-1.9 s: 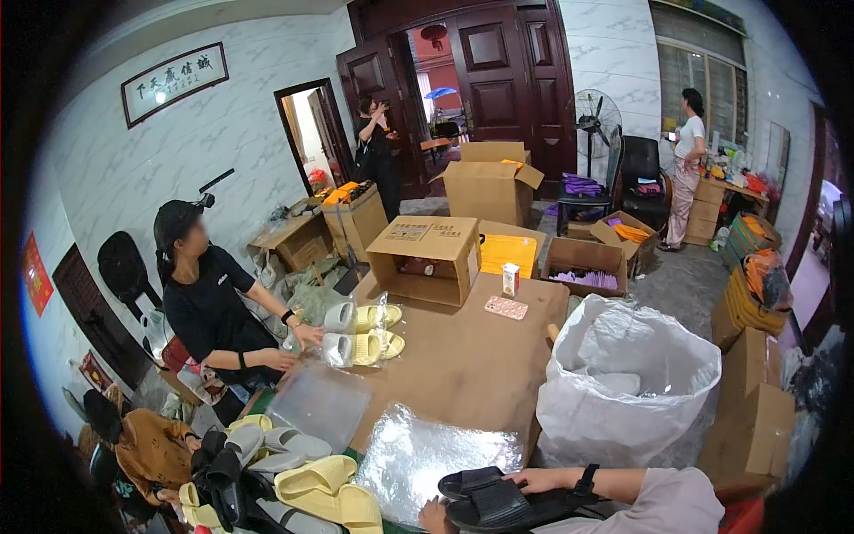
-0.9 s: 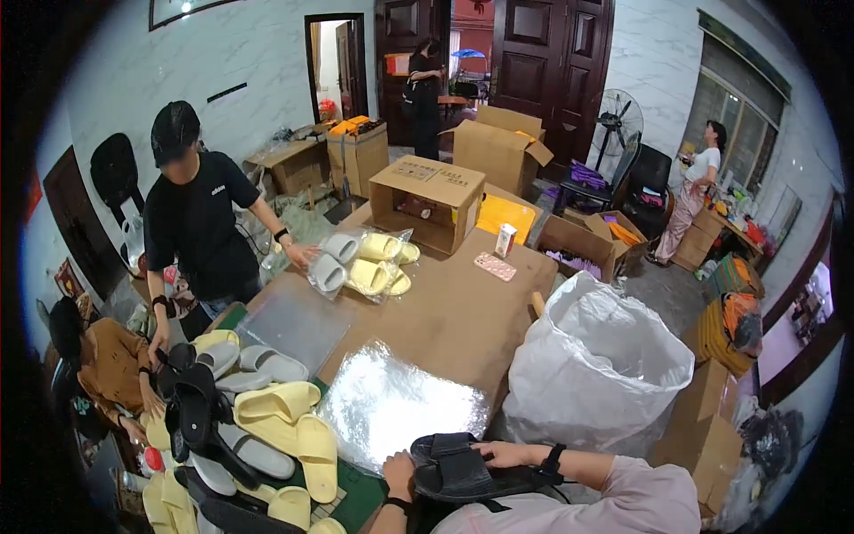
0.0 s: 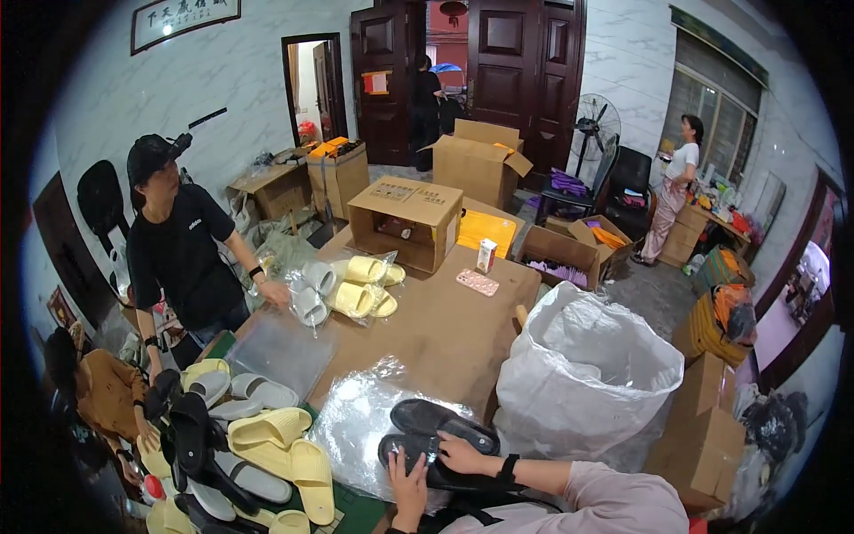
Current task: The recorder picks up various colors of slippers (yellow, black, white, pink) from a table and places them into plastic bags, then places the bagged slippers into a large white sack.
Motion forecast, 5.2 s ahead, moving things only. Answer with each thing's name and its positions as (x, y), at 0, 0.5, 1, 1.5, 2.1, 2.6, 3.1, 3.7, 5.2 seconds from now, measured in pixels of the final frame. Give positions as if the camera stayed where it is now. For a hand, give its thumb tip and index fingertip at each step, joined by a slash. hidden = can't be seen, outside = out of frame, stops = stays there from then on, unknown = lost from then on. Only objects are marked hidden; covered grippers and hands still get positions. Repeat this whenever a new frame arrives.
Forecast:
pair of black slippers: (435, 445) (395, 429) (400, 445) (388, 390) (429, 362) stops
clear plastic bag: (380, 425) (392, 434) (397, 445) (388, 393) (439, 367) stops
left hand: (423, 471)/(423, 457) (408, 477)/(411, 464) (357, 465)/(360, 455) (359, 425)/(358, 408) (431, 492)/(411, 476) (404, 495)/(376, 493) (383, 480)/(383, 482) (345, 485)/(327, 479) (269, 497)/(261, 491)
right hand: (437, 457)/(439, 452) (391, 438)/(386, 426) (436, 419)/(442, 401) (431, 337)/(421, 329) (423, 412)/(421, 394) (416, 427)/(427, 403) (412, 467)/(399, 447) (399, 502)/(388, 492) (412, 512)/(387, 497)

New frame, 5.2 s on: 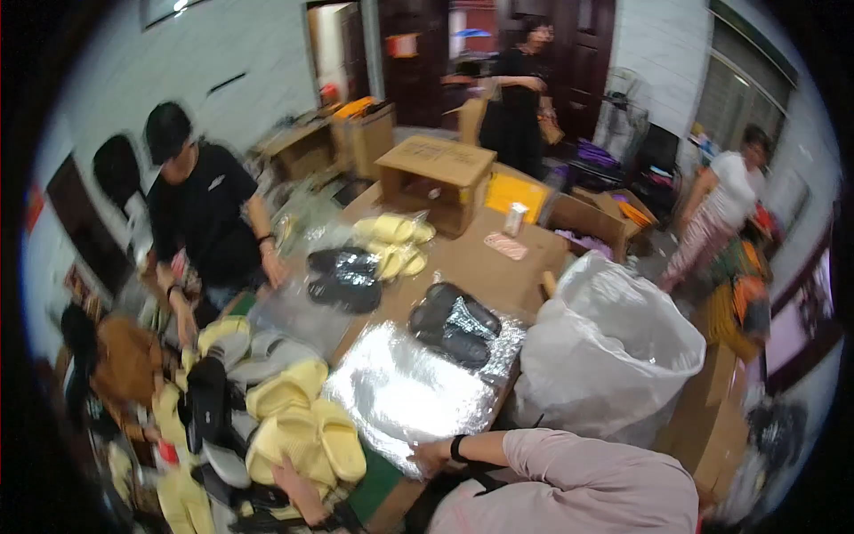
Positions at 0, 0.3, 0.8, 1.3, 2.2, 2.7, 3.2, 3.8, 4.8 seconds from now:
pair of yellow slippers: (287, 451) (288, 411) (362, 378) (395, 407) (426, 417) (424, 421) (421, 421) (400, 361) (474, 452)
single yellow slipper: hidden hidden hidden hidden (363, 386) (352, 378) hidden hidden (292, 419)
left hand: (284, 464)/(276, 457) (270, 437)/(264, 425) (323, 400)/(332, 380) (394, 425)/(393, 416) (354, 415)/(349, 422) (334, 400)/(332, 397) (212, 439)/(201, 427) (298, 394)/(292, 386) (408, 427)/(405, 420)
right hand: (425, 478)/(401, 462) (430, 472)/(407, 457) (430, 472)/(408, 456) (436, 441)/(430, 427) (425, 427)/(432, 415) (428, 428)/(439, 406) (418, 424)/(416, 413) (412, 382)/(409, 368) (483, 444)/(478, 447)

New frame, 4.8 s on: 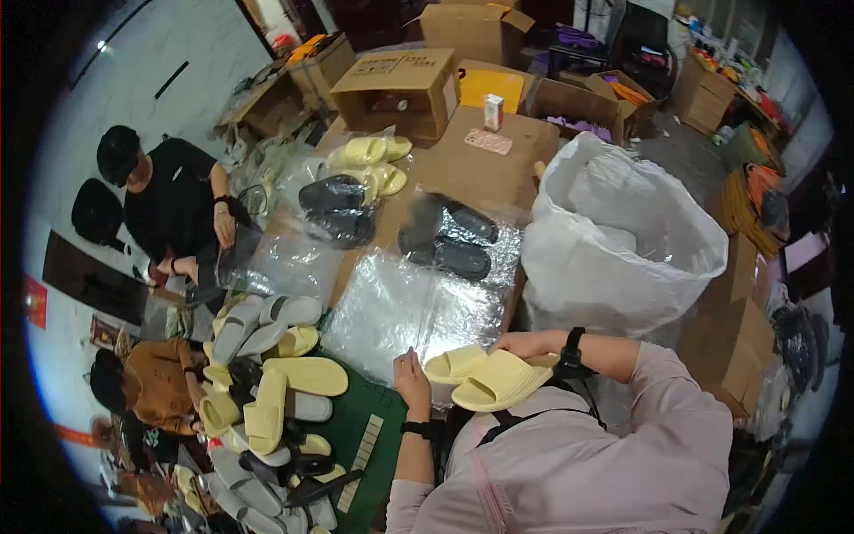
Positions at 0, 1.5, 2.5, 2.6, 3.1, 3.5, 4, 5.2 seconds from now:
pair of yellow slippers: (487, 375) (492, 374) (477, 371) (468, 370) (443, 324) (402, 315) (392, 336) (418, 206)
clear plastic bag: (383, 314) (399, 322) (400, 323) (400, 320) (397, 314) (394, 318) (398, 337) (432, 202)
left hand: (418, 357)/(414, 350) (406, 371)/(403, 365) (382, 357)/(382, 362) (384, 356)/(383, 356) (442, 364)/(438, 345) (435, 364)/(442, 346) (372, 332)/(377, 315) (329, 455)/(318, 487)
right hand: (495, 365)/(491, 368) (498, 366)/(490, 367) (483, 363)/(475, 363) (474, 358)/(467, 358) (448, 328)/(447, 322) (402, 317)/(405, 307) (400, 319)/(395, 315) (384, 362)/(367, 340)

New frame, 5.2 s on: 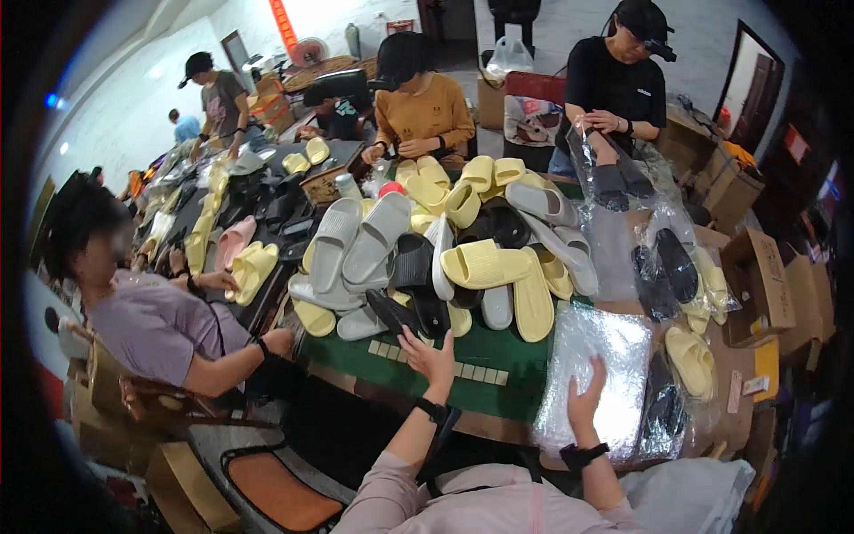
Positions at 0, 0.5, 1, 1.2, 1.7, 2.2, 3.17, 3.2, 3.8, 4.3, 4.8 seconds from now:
pair of black slippers: (411, 315) (405, 322) (445, 380) (471, 380) (477, 381) (457, 386) (627, 397) (628, 397) (635, 407) (590, 444) (571, 453)
left hand: (451, 336)/(407, 328) (379, 364)/(368, 357) (403, 410)/(397, 398) (426, 400)/(420, 386) (459, 417)/(445, 413) outside outside outside (597, 493)/(605, 480) (536, 431)/(548, 418) (579, 399)/(582, 391)
right hand: (578, 381)/(598, 361) (433, 328)/(456, 319) (491, 387)/(502, 376) (519, 400)/(523, 389) (463, 398)/(477, 391) (461, 411)/(472, 406) (626, 419)/(628, 427) (626, 419)/(629, 426) (642, 428)/(653, 418) (614, 467)/(618, 447) (604, 475)/(596, 466)

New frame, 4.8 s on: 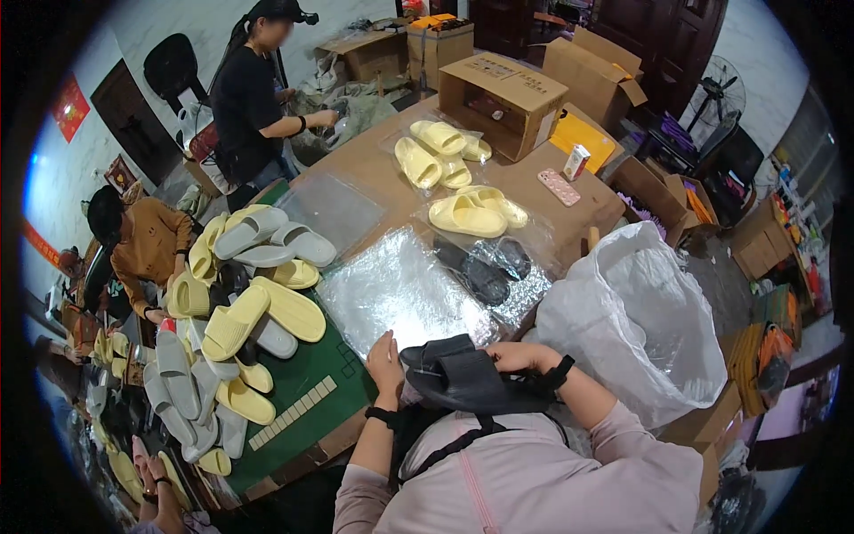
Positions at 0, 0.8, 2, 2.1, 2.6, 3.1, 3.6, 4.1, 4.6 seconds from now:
pair of black slippers: (460, 374) (408, 308) (449, 196) (440, 208) stops
clear plastic bag: (400, 300) (402, 305) (450, 201) (440, 214) stops
pair of light grey slippers: (169, 387) (169, 387) (169, 387) (169, 387) (169, 387) (171, 388) (173, 380) (192, 360) (387, 312)
left hand: (394, 343)/(392, 334) (436, 362)/(444, 347) (359, 363)/(362, 355) (352, 365)/(354, 355) (241, 399)/(228, 394) (187, 394)/(169, 394) (180, 369)/(169, 360) (212, 380)/(196, 366) (387, 334)/(363, 310)
right hand: (485, 373)/(473, 372) (409, 321)/(409, 305) (480, 222)/(475, 217) (489, 247)/(486, 243) (418, 344)/(414, 329) (412, 372)/(412, 359) (414, 387)/(420, 364) (411, 389)/(414, 371) (429, 388)/(437, 383)

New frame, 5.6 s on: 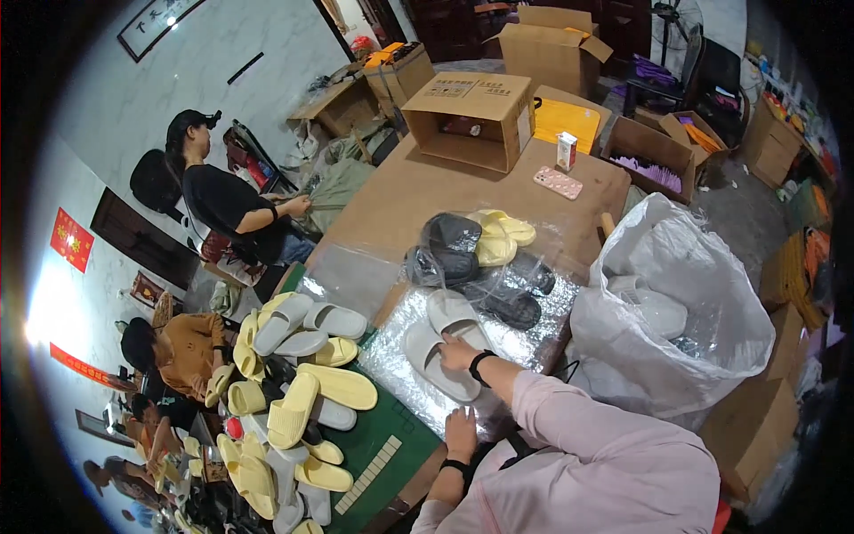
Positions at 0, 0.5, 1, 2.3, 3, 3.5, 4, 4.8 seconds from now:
pair of light grey slippers: (448, 343) (441, 396) (485, 422) (440, 377) (405, 394) (428, 388) stops
clear plastic bag: hidden hidden (448, 346) (418, 350) (412, 382) (431, 382) stops
left hand: (471, 419)/(469, 407) (425, 412)/(432, 397) (426, 394)/(424, 389) (428, 414)/(393, 409) (454, 419)/(456, 409) (445, 412)/(449, 406) stops
right hand: (442, 362)/(438, 348) (473, 395)/(452, 391) (508, 411)/(491, 415) (455, 384)/(453, 377) (417, 480)/(386, 479) outside outside outside

